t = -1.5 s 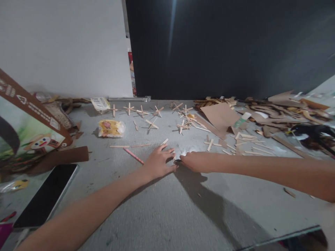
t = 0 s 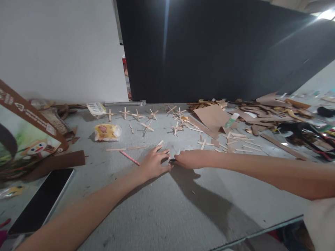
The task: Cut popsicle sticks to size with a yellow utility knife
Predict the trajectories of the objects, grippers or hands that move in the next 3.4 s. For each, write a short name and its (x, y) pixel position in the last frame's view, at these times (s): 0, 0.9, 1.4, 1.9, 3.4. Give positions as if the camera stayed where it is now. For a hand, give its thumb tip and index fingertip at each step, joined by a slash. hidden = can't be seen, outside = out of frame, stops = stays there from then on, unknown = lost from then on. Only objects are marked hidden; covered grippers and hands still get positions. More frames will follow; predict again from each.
yellow utility knife: (175, 161) (177, 161) (174, 156) (173, 153) (170, 157)
short wooden popsicle stick: (169, 160) (169, 159) (165, 156) stops
left hand: (171, 167)/(171, 160) (171, 168)/(172, 159) (169, 161)/(166, 153) stops
right hand: (177, 163)/(181, 164) (180, 162)/(178, 163) (180, 157)/(176, 157) (177, 153)/(171, 151) (179, 157)/(171, 154)

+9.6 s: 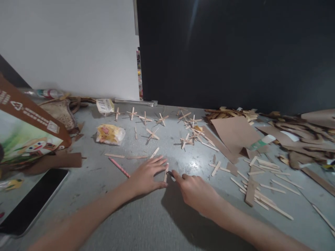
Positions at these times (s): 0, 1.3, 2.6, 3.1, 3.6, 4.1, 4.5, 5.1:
yellow utility knife: (173, 176) (184, 183) (180, 158) stops
short wooden popsicle stick: (166, 172) (163, 173) (164, 150) (167, 149) stops
left hand: (169, 188)/(169, 167) (167, 185)/(169, 164) (169, 158)/(164, 143) (170, 155)/(168, 157) (171, 155)/(169, 156) (169, 154)/(168, 159) (171, 155)/(170, 163) (170, 155)/(168, 164)
right hand: (185, 187)/(173, 173) (173, 179)/(168, 178) (182, 163)/(174, 154) (182, 160)/(174, 154) stops

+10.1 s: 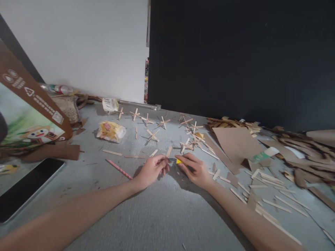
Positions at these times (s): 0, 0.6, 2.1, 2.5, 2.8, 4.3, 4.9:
left hand: (170, 159)/(168, 166) (171, 159)/(169, 167) (172, 159)/(169, 169) (171, 159)/(168, 169) (172, 160)/(169, 168) (171, 160)/(169, 166) (170, 158)/(168, 159)

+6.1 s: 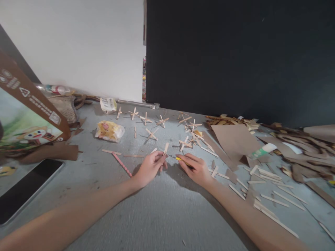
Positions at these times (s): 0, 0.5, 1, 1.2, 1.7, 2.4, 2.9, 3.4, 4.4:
left hand: (169, 154)/(166, 159) (169, 157)/(168, 161) (168, 156)/(167, 164) (169, 158)/(167, 166) (171, 159)/(166, 168) (170, 160)/(167, 166) stops

